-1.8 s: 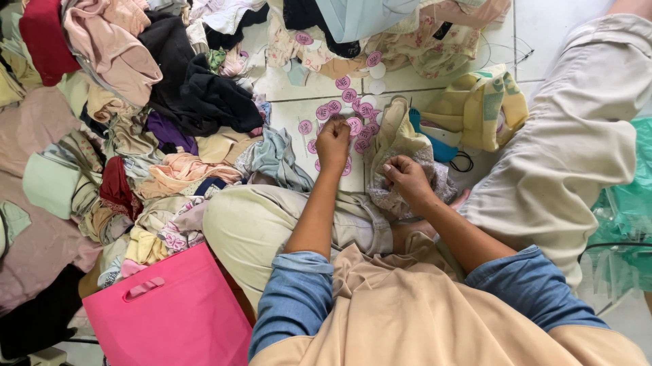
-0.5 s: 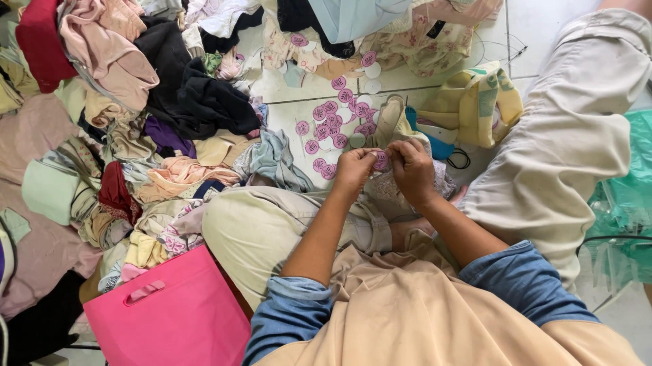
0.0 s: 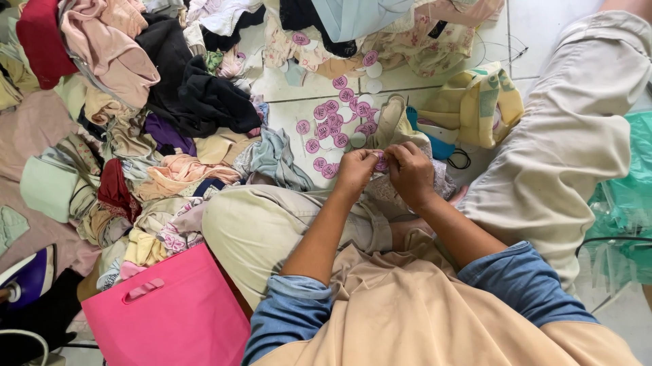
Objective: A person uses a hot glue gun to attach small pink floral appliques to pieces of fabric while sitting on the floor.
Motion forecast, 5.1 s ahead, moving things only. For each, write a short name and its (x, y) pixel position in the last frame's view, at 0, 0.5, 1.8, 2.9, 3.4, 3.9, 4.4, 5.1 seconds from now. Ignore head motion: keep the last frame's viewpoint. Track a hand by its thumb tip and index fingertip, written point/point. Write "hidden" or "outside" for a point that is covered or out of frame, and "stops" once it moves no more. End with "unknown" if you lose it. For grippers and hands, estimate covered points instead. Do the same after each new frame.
round pink tag: (380, 161) (378, 162) (378, 191) stops
left hand: (380, 153)/(387, 153) (381, 157)/(387, 153) (381, 183)/(382, 180) (382, 185)/(383, 182) (379, 184)/(382, 182) (382, 188)/(382, 184) (378, 183)/(380, 180) (379, 182)/(377, 178)
right hand: (388, 153)/(385, 153) (385, 156)/(384, 154) (380, 185)/(382, 182) (380, 185)/(378, 186) (380, 183)/(378, 186) (380, 190)/(384, 167) (385, 178)/(383, 170) (380, 190)/(382, 162)

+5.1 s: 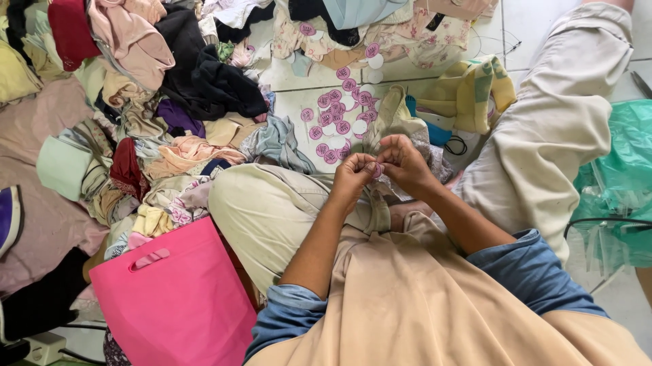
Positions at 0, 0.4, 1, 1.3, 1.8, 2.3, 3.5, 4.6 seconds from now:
round pink tag: (377, 170) (380, 170) (382, 185) (383, 184) (376, 175) (376, 185) (375, 184) (366, 161)
left hand: (377, 162)/(376, 159) (383, 166)/(380, 160) (382, 175)/(387, 176) (382, 173)/(386, 176) (379, 167)/(380, 163) (379, 181)/(378, 176) (375, 187)/(377, 180) (365, 175)/(359, 168)
right hand: (378, 169)/(380, 142) (382, 168)/(381, 135) (390, 176)/(388, 139) (392, 176)/(392, 140) (381, 172)/(386, 138) (376, 187)/(368, 149) (380, 183)/(373, 148) (385, 157)/(390, 133)

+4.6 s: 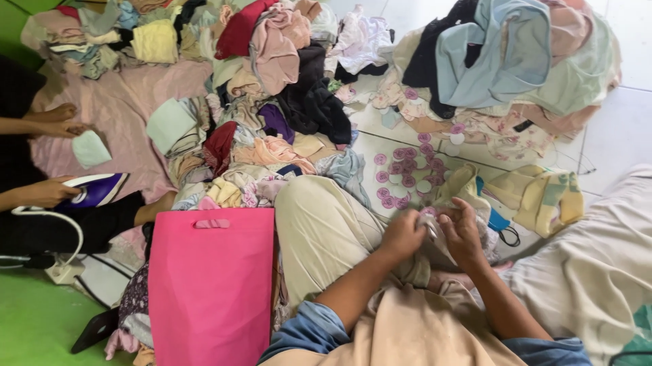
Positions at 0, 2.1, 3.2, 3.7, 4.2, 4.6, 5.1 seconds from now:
beige lace garment: (461, 208) (444, 22) (444, 22) (444, 22) (444, 22) hidden hidden
pink underwear with gray trim: hidden hidden (258, 18) (375, 163) (434, 187) (405, 123) (397, 161)
left hand: (423, 226)/(419, 218) (371, 143)/(388, 157) (239, 14)/(239, 14) (404, 120)/(409, 122) (392, 196)/(391, 187) (332, 124)/(337, 115) (359, 185)/(361, 186)
right hand: (446, 218)/(457, 199) (342, 201)/(339, 181) (377, 212)/(369, 204) (385, 166)/(418, 117) (474, 136)/(475, 134) (459, 100)/(459, 90) (454, 178)/(453, 169)

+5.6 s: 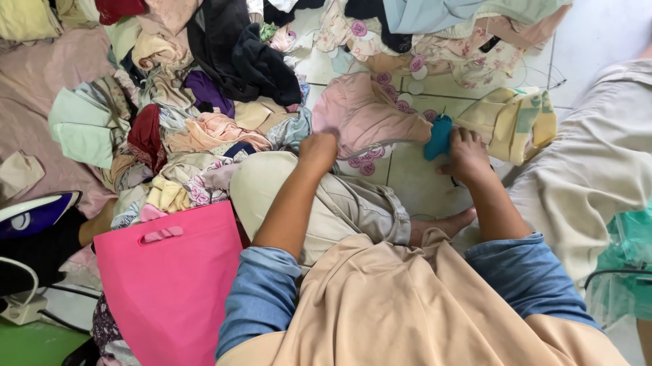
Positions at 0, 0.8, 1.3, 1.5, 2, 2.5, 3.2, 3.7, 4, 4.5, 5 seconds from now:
pink underwear with gray trim: (362, 115) (376, 73) (404, 173) (393, 178) (410, 168) (399, 194) (395, 197) (388, 191) (385, 190) (385, 192) (391, 185)
blue tagging gun: (440, 138) (488, 137) (508, 171) (452, 190) (464, 189) (453, 196) (438, 199) (430, 203) (428, 201) (424, 205) (418, 212)
left hand: (334, 149)/(332, 149) (365, 1)/outside (415, 126)/(416, 127) (405, 134)/(407, 137) (367, 173)/(395, 157) (379, 196)/(388, 148) (381, 190)/(386, 184) (368, 187)/(375, 185) (368, 182)/(373, 179) (371, 181)/(373, 176) (378, 181)/(377, 176)
right hand: (439, 170)/(455, 131) (466, 152)/(476, 141) (447, 172)/(450, 159) (416, 210)/(418, 189) (424, 201)/(436, 165) (422, 221)/(417, 183) (419, 221)/(413, 183) (426, 223)/(410, 196) (425, 220)/(409, 192) (415, 218)/(407, 190) (410, 221)/(410, 188)

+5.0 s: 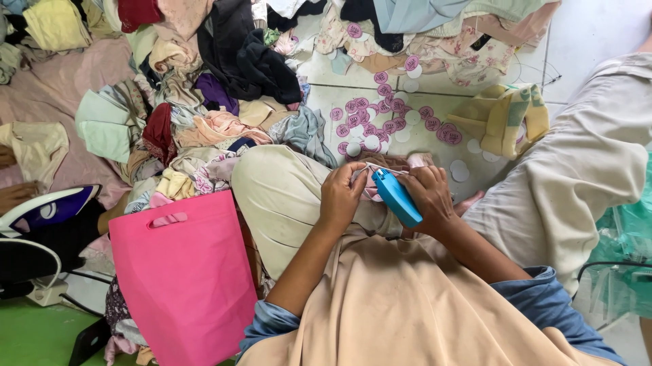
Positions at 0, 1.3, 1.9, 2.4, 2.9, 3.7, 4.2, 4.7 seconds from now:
pink underwear with gray trim: (377, 175) (387, 176) (390, 174) (391, 173) (389, 176) (385, 182) (377, 175) (367, 173)
blue tagging gun: (396, 197) (395, 192) (395, 192) (398, 194) (405, 204) (401, 194) (432, 152) (434, 139)
left hand: (364, 172)/(363, 166) (367, 178)/(368, 167) (368, 181)/(368, 172) (370, 182)/(369, 172) (372, 185)/(371, 177) (367, 185)/(367, 178) (368, 193)/(368, 185) (371, 196)/(364, 182)
right hand: (397, 210)/(395, 178) (386, 201)/(389, 175) (391, 200)/(390, 175) (390, 205)/(394, 202) (401, 178)/(389, 185) (403, 204)/(403, 177) (443, 170)/(455, 148) (427, 144)/(432, 131)

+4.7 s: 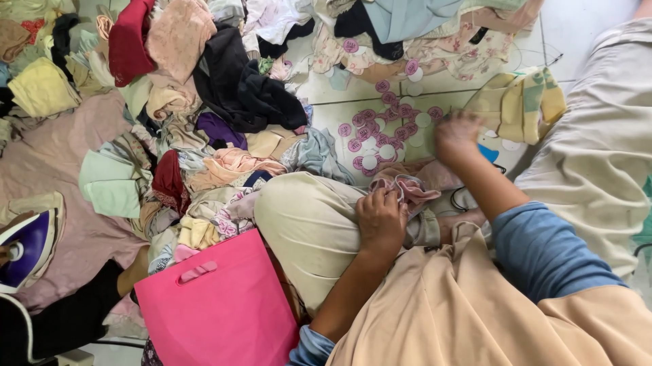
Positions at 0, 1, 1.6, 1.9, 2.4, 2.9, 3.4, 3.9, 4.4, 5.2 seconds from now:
pink underwear with gray trim: (400, 187) (424, 206) stops
strip of clear plastic fasteners: hidden (388, 164) (388, 168) (380, 167) (382, 167) (384, 166) (386, 166) (384, 170) (388, 172) (403, 170)
left hand: (406, 208)/(396, 196) (390, 177)/(359, 159) (395, 173)/(389, 167) (390, 170)/(385, 168) (391, 172)/(387, 169) (390, 175)/(388, 170) (404, 182)/(395, 172) (409, 185)/(399, 170) (409, 177)/(409, 173) (398, 175)/(400, 176)
right hand: (445, 145)/(447, 131) (399, 175)/(396, 171) (406, 175)/(405, 173) (397, 186)/(396, 182) (400, 182)/(398, 182) (398, 181)/(398, 186) (404, 178)/(408, 181) (406, 179)/(409, 181) (411, 180)/(405, 181) (427, 152)/(422, 159)

